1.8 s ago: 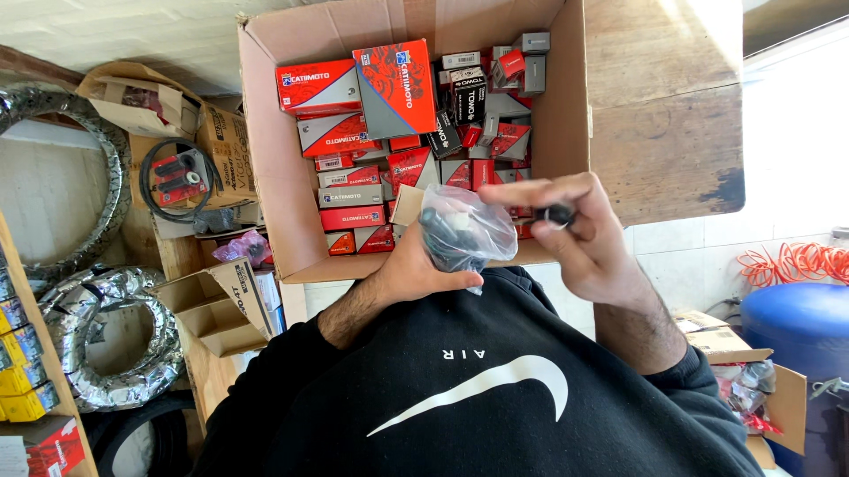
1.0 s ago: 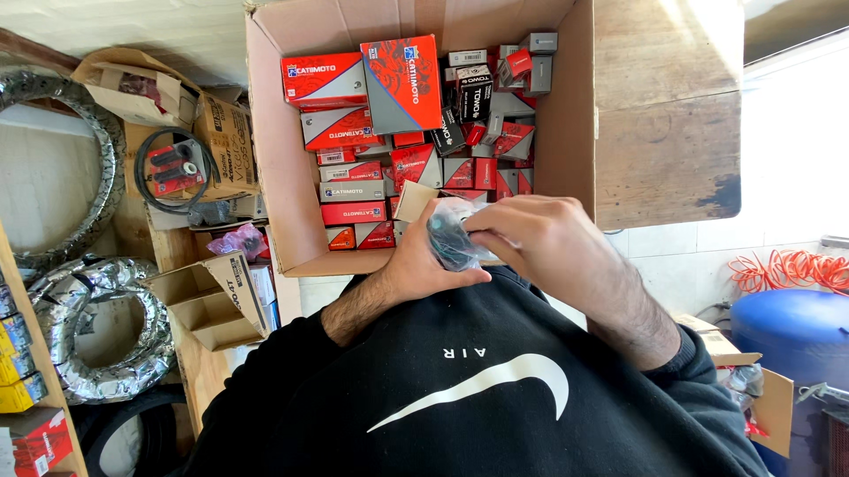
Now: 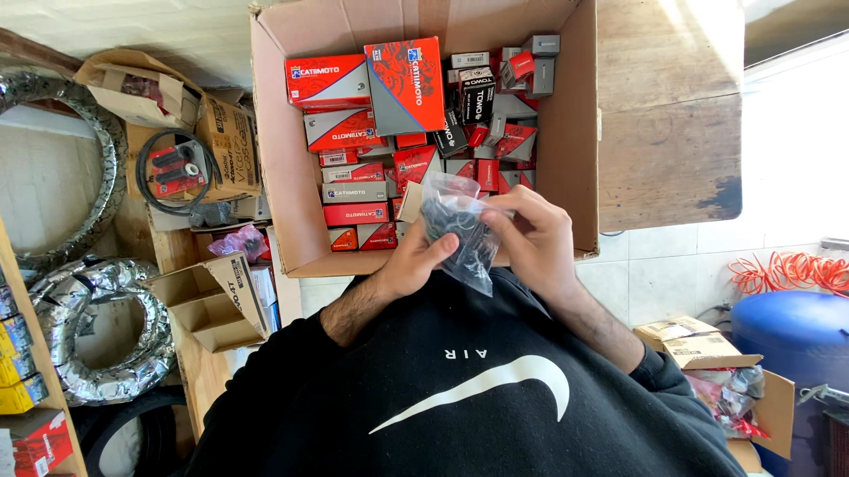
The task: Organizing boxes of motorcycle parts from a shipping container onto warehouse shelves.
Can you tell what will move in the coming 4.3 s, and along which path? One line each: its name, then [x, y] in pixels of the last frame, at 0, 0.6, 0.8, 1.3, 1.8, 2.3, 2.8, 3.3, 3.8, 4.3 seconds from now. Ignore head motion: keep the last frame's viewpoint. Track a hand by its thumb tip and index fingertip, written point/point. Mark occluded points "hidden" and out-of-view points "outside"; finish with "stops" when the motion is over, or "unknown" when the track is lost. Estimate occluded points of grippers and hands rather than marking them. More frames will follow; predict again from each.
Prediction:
black motorcycle part in clear plastic bag: [458, 233] [440, 237] [441, 237] [453, 240] [463, 255] [489, 232] [461, 223] [526, 194] [488, 246] [520, 241]
small red and grey Catimoto box with barcode: [414, 205] [414, 205] [414, 205] [414, 205] [414, 205] [414, 205] [427, 209] [443, 229] [434, 211] [445, 227]
left hand: [462, 243]/[472, 217] [437, 212]/[447, 217] [419, 205]/[435, 213] [430, 207]/[451, 203] [444, 232]/[447, 225] [435, 200]/[411, 214] [427, 213]/[427, 208] [407, 200]/[427, 196] [420, 180]/[440, 179] [419, 174]/[429, 171]
right hand: [478, 212]/[477, 205] [457, 258]/[450, 217] [420, 277]/[444, 206] [434, 258]/[460, 211] [450, 262]/[447, 206] [476, 228]/[482, 188] [467, 207]/[480, 171] [524, 196]/[572, 157] [484, 257]/[530, 230] [532, 236]/[539, 184]

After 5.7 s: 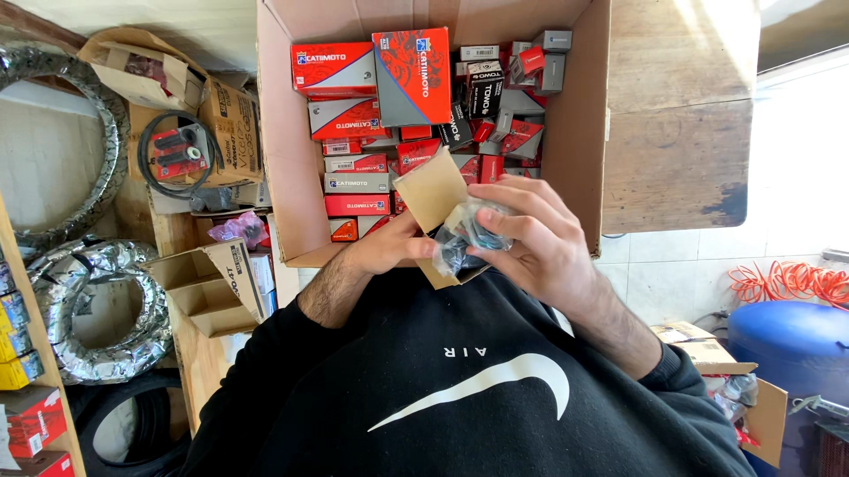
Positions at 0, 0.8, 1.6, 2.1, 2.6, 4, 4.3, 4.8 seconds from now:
small red and grey Catimoto box with barcode: [444, 225] [464, 229] [479, 216] [472, 231] [467, 224] [379, 279] [353, 373] outside
left hand: [446, 254]/[466, 200] [452, 248]/[472, 193] [424, 234]/[461, 203] [461, 243]/[464, 201] [422, 226]/[454, 200] [337, 284]/[344, 225] [326, 384]/[315, 327] outside
right hand: [467, 252]/[481, 211] [516, 256]/[519, 165] [499, 259]/[491, 219] [509, 265]/[523, 164] [463, 247]/[460, 237] [437, 272]/[439, 220] [419, 325]/[402, 280] [343, 447]/[316, 400]

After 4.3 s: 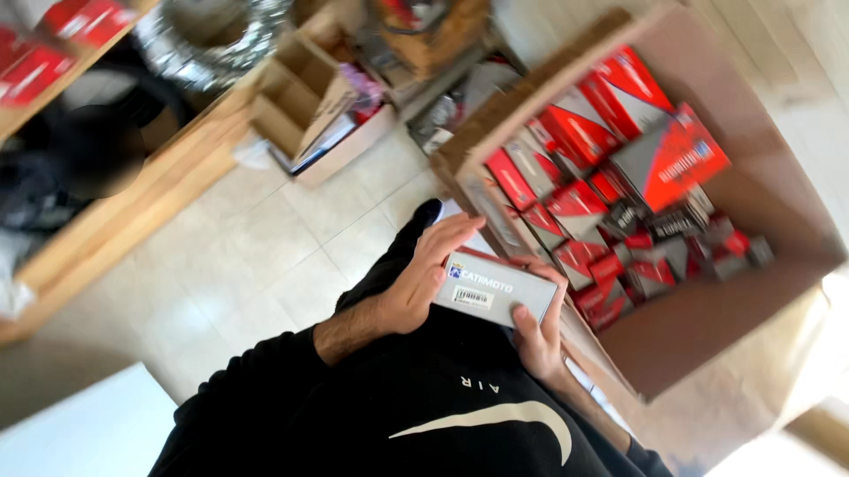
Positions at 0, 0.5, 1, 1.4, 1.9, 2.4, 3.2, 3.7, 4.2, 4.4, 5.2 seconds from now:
small red and grey Catimoto box with barcode: [494, 288] [340, 317] [107, 348] outside outside outside outside outside outside outside outside
left hand: [443, 268]/[476, 226] [342, 352]/[275, 289] [128, 383]/[66, 347] outside outside outside outside outside outside outside outside
right hand: [520, 308]/[537, 267] [370, 318]/[373, 265] [112, 337]/[122, 294] outside outside outside outside outside outside outside outside

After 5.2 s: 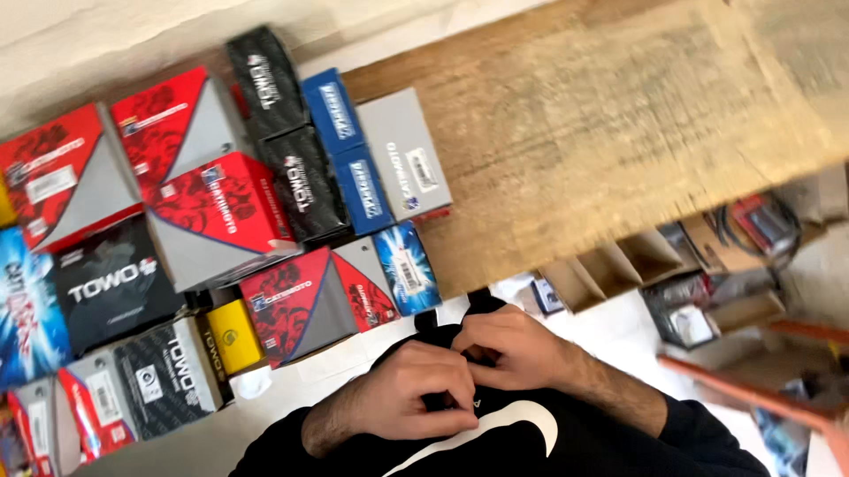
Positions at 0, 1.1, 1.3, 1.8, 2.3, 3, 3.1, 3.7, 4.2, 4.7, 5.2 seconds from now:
left hand: [483, 423]/[467, 416] [595, 459]/[585, 447] [621, 459]/[612, 445] outside outside outside outside outside outside outside outside
right hand: [456, 359]/[463, 356] outside outside outside outside outside outside outside outside outside outside

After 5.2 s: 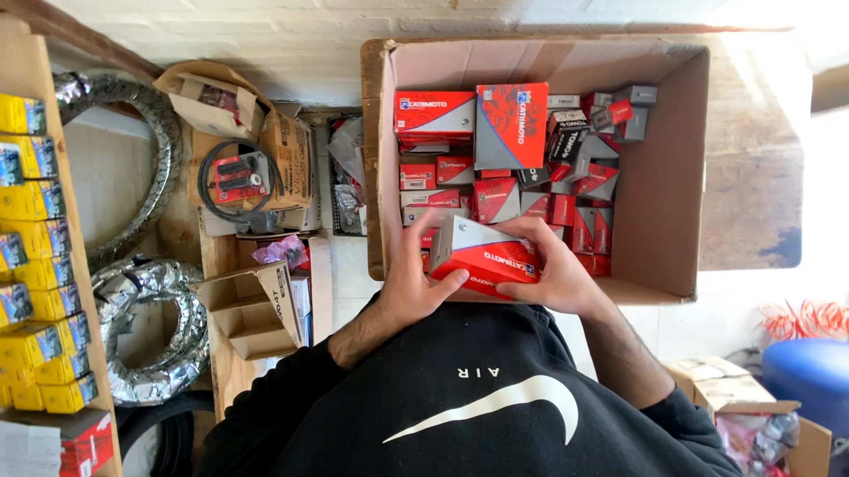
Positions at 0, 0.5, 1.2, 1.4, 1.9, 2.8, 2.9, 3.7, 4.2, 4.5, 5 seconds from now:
red and grey Catimoto box with diagonal stripe: [487, 257] [509, 278] [540, 295] [551, 295] [592, 270] [586, 269] [588, 259] [577, 256] [572, 257] [567, 266] [558, 263]
left hand: [460, 267]/[426, 213] [479, 312]/[464, 247] [493, 309]/[499, 270] [508, 303]/[508, 269] [544, 284]/[537, 248] [572, 315]/[556, 275] [566, 277]/[539, 245] [584, 290]/[568, 265] [578, 293]/[581, 220] [582, 303]/[565, 237] [574, 282]/[567, 238]
right hand: [496, 292]/[502, 224] [538, 298]/[545, 235] [569, 289]/[578, 257] [580, 289]/[583, 257] [605, 308]/[617, 238] [598, 301]/[589, 239] [593, 297]/[592, 231] [569, 280]/[590, 225] [567, 291]/[582, 232] [592, 299]/[604, 236] [573, 276]/[569, 268]

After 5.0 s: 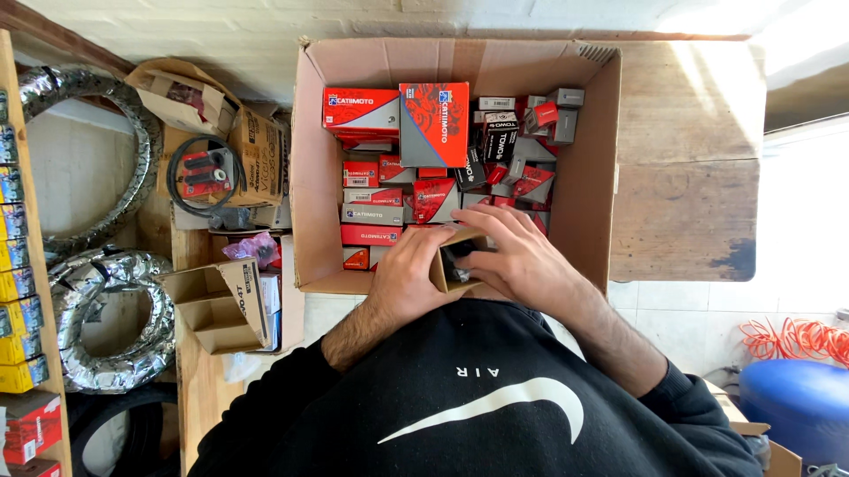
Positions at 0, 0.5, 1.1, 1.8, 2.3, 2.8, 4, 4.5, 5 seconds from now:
red and grey Catimoto box with diagonal stripe: [455, 262] [450, 259] [446, 253] [440, 241] [448, 244] [457, 246] hidden hidden hidden
black motorcycle part in clear plastic bag: [459, 261] [471, 262] [477, 255] [485, 260] [499, 249] [505, 243] [472, 266] stops
left hand: [471, 282]/[458, 237] [474, 283]/[453, 231] [457, 273]/[452, 227] [448, 259]/[439, 216] [446, 278]/[438, 202] [457, 263]/[455, 224] [473, 312]/[463, 257] [468, 300]/[453, 245] [466, 303]/[453, 247]
right hand: [463, 275]/[462, 267] [497, 268]/[486, 261] [473, 275]/[514, 271] [470, 307]/[471, 240] [480, 280]/[487, 246] [493, 255]/[496, 232] [529, 239]/[503, 269] [482, 276]/[491, 261] [508, 250]/[504, 257]

